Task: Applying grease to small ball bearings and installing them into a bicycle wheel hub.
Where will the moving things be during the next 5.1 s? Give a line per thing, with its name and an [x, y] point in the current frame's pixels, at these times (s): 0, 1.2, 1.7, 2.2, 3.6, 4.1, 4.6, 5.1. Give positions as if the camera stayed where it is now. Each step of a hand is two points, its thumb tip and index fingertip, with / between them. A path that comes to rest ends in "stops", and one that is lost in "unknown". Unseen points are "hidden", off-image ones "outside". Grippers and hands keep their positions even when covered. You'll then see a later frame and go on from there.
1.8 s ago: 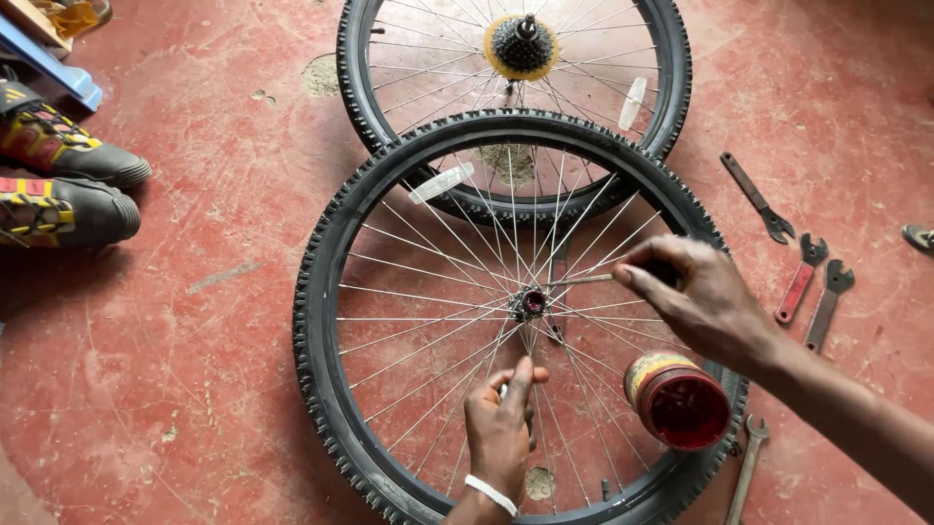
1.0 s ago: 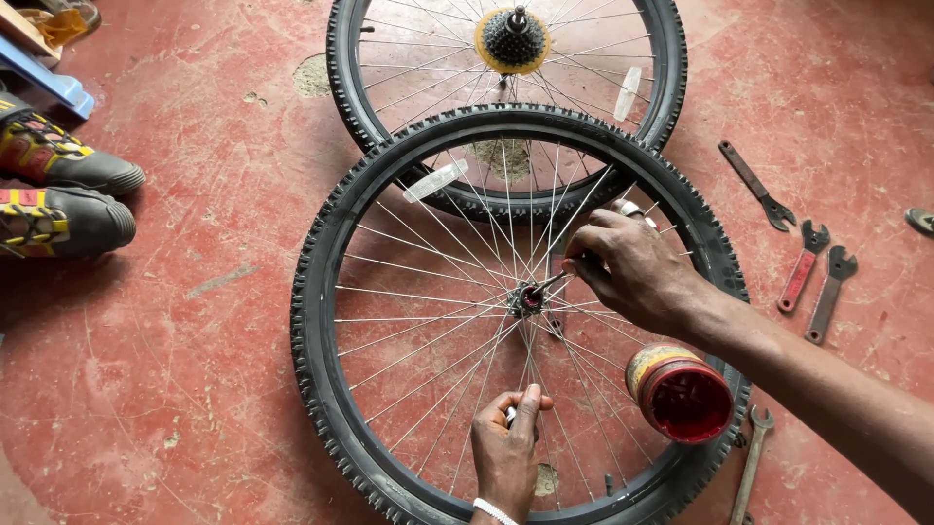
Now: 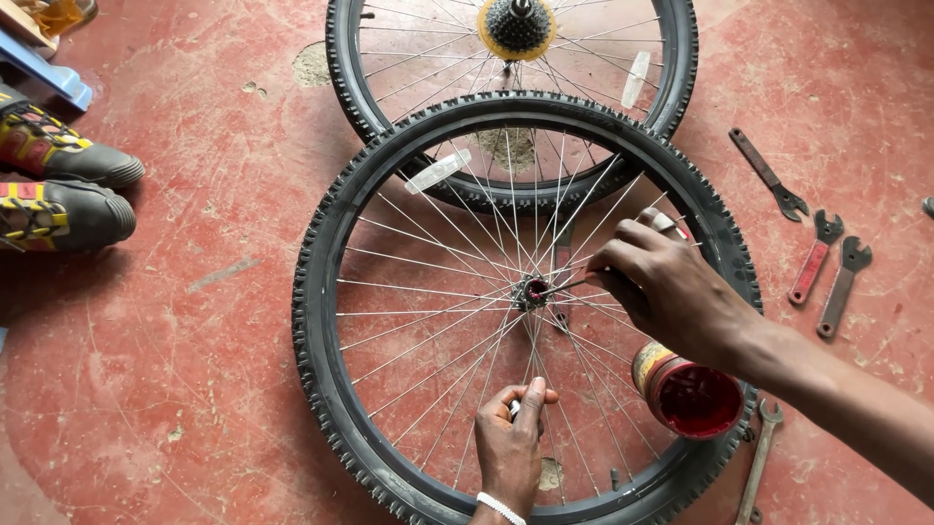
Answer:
handful of metal cone nuts and ball bearings: [515, 408] [451, 372] [456, 335] [465, 304] [496, 311] [517, 343] [529, 382] [517, 390]
left hand: [539, 382]/[556, 402] [430, 330]/[471, 322] [424, 296]/[470, 276] [424, 268]/[480, 244] [415, 274]/[512, 253] [426, 310]/[531, 282] [459, 337]/[548, 324] [460, 346]/[543, 333]
right hand: [596, 279]/[598, 274] [560, 516]/[554, 520] [554, 316]/[541, 298] [560, 311]/[530, 309] [548, 362]/[522, 342] [552, 427]/[504, 401] [535, 407]/[541, 345] [527, 458]/[509, 387]

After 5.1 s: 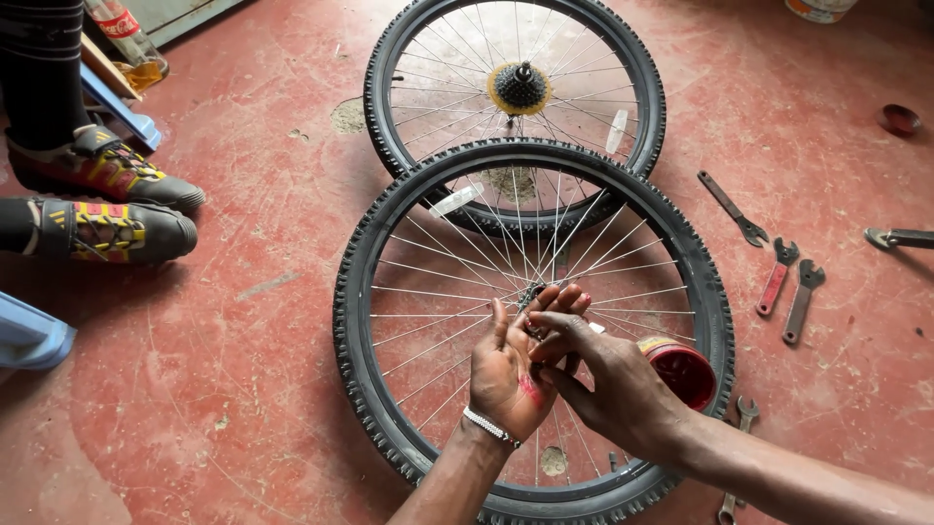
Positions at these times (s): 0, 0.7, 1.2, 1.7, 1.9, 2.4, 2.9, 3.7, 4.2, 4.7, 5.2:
handful of metal cone nuts and ball bearings: [536, 331] [553, 353] [543, 364] [540, 366] [539, 369] [535, 370] [532, 368] [463, 358] stops
left hand: [489, 299]/[555, 284] [514, 313]/[571, 303] [508, 310]/[573, 293] [523, 316]/[572, 297] [516, 315]/[571, 297] [509, 315]/[566, 300] [504, 312]/[564, 297] [435, 312]/[481, 296] [445, 311]/[487, 295] stops
right hand: [547, 378]/[533, 317] [563, 363]/[557, 302] [543, 395]/[537, 332] [551, 383]/[535, 335] [550, 400]/[527, 331] [564, 387]/[546, 355] [577, 384]/[552, 392] [571, 299]/[542, 287] [570, 294]/[541, 288] [584, 285]/[548, 289] [604, 328]/[599, 323]

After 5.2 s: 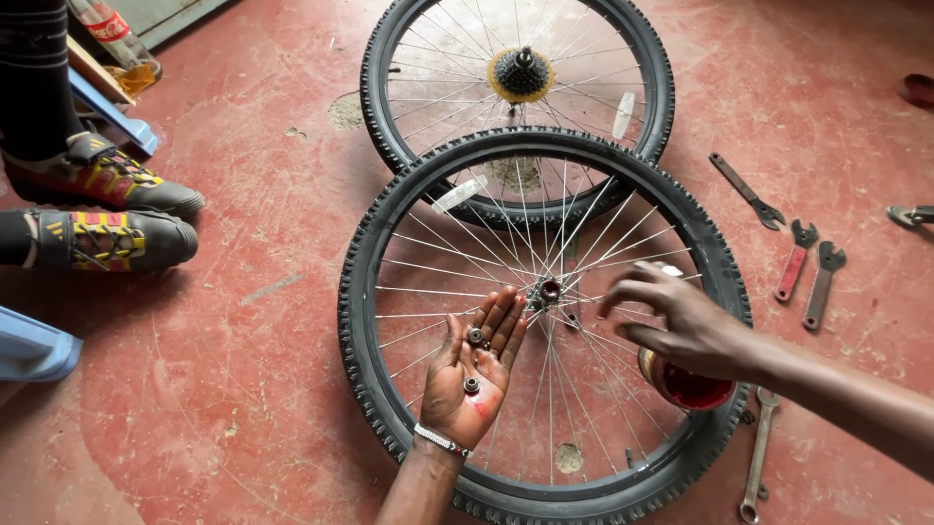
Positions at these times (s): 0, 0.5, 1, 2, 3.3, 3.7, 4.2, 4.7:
handful of metal cone nuts and ball bearings: [473, 362] [512, 362] [519, 375] [532, 372] [478, 361] [478, 355] [491, 294] [513, 303]
left hand: [446, 313]/[492, 294] [497, 313]/[536, 289] [509, 324]/[540, 295] [501, 319]/[563, 294] [457, 317]/[493, 296] [456, 310]/[491, 288] [493, 253]/[500, 219] [514, 278]/[552, 233]
right hand: [614, 329]/[608, 323] [690, 409]/[681, 390] [692, 389]/[686, 364] [579, 404]/[538, 376] [571, 290]/[548, 282] [571, 293]/[555, 288] [568, 294]/[566, 269] [565, 282]/[541, 272]

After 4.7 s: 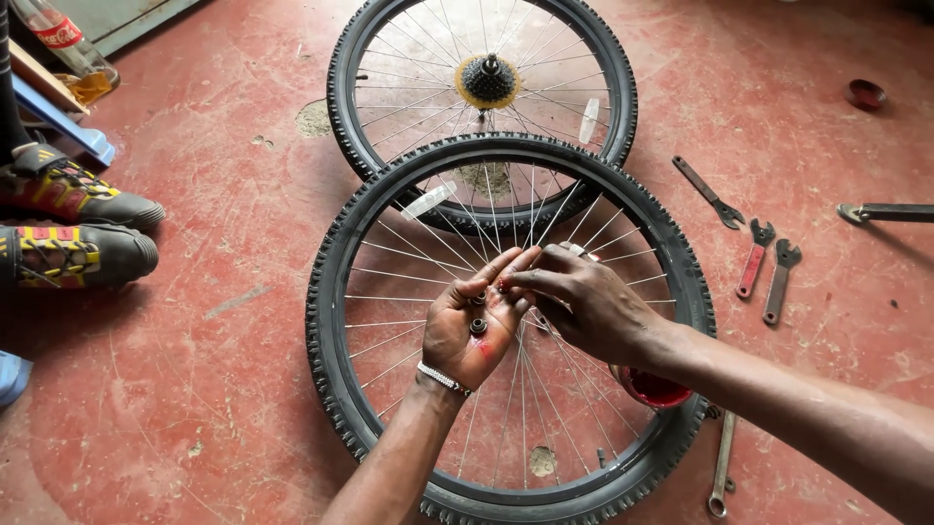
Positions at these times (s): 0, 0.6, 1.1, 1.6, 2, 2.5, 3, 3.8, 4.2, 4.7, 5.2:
handful of metal cone nuts and ball bearings: [479, 315] [479, 325] [440, 325] [442, 346] [445, 351] [446, 351] [443, 354] [445, 351] [444, 353] [449, 359] [479, 353]
left hand: [478, 290]/[515, 244] [484, 308]/[517, 252] [441, 306]/[461, 256] [444, 328]/[461, 278] [448, 333]/[465, 281] [448, 334]/[465, 283] [446, 336]/[461, 285] [447, 334]/[460, 283] [446, 336]/[459, 285] [447, 337]/[466, 285] [487, 311]/[507, 271]
right hand: [528, 293]/[504, 283] [524, 301]/[518, 279] [537, 282]/[541, 270] [535, 295]/[527, 290] [545, 296]/[530, 290] [542, 298]/[516, 287] [545, 307]/[523, 294] [548, 326]/[523, 307] [530, 329]/[514, 291] [536, 340]/[514, 310] [567, 298]/[583, 270]

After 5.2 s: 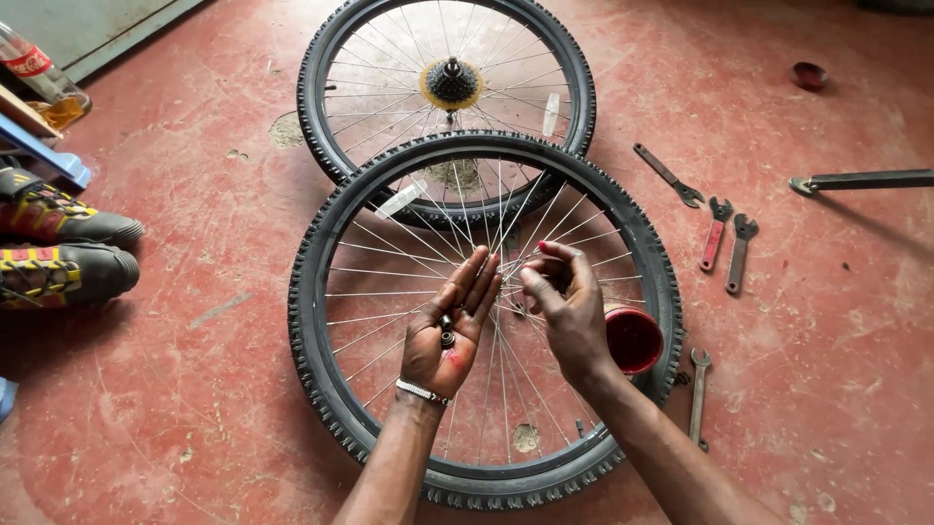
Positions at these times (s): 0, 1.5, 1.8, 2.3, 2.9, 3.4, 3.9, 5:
handful of metal cone nuts and ball bearings: [447, 332] [426, 339] [456, 336] [463, 342] [448, 337] [450, 335] [452, 339] [421, 348]
left hand: [451, 291]/[468, 254] [379, 287]/[404, 256] [419, 289]/[449, 258] [425, 289]/[457, 264] [410, 287]/[456, 257] [411, 281]/[461, 256] [417, 280]/[463, 255] [385, 296]/[420, 273]
right hand: [524, 273]/[540, 247] [538, 260]/[494, 253] [532, 251]/[483, 241] [518, 262]/[478, 233] [495, 313]/[469, 309] [507, 316]/[483, 316] [505, 319]/[488, 310] [507, 294]/[505, 269]

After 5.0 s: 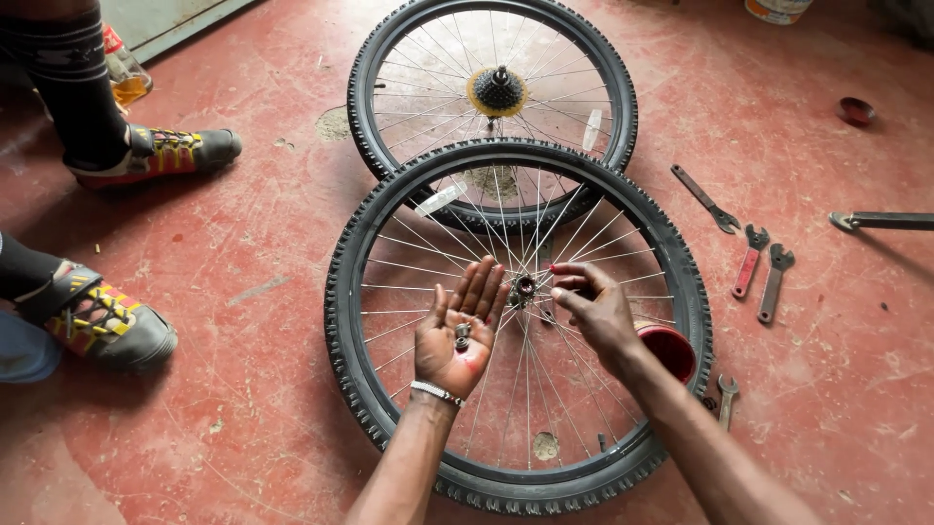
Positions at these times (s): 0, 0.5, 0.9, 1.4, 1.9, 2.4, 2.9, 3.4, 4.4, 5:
black bicycle wheel without sprockets: [521, 290] [521, 290] [521, 290] [521, 290] [527, 295] [562, 317] [578, 339] [565, 336] stops
jar of red grease: [664, 351] [664, 351] [664, 351] [664, 351] [664, 351] [708, 318] [645, 226] [624, 223] stops
handful of metal cone nuts and ball bearings: [463, 337] [436, 354] [433, 356] [432, 356] [433, 352] [504, 453] [529, 437] [501, 352] [492, 349] [478, 343]
left hand: [433, 283]/[468, 264] [417, 309]/[442, 291] [419, 314]/[443, 299] [419, 314]/[446, 310] [409, 321]/[449, 311] [491, 408]/[515, 384] [513, 363]/[537, 376] [507, 315]/[527, 285] [463, 283]/[531, 272] [451, 283]/[504, 267]
right hand: [550, 294]/[550, 269] [515, 317]/[527, 286] [496, 309]/[526, 285] [499, 318]/[520, 278] [492, 330]/[548, 285] [582, 331]/[627, 287] [628, 290]/[631, 263] [586, 298]/[600, 284] [539, 335]/[513, 330] [573, 308]/[586, 300]

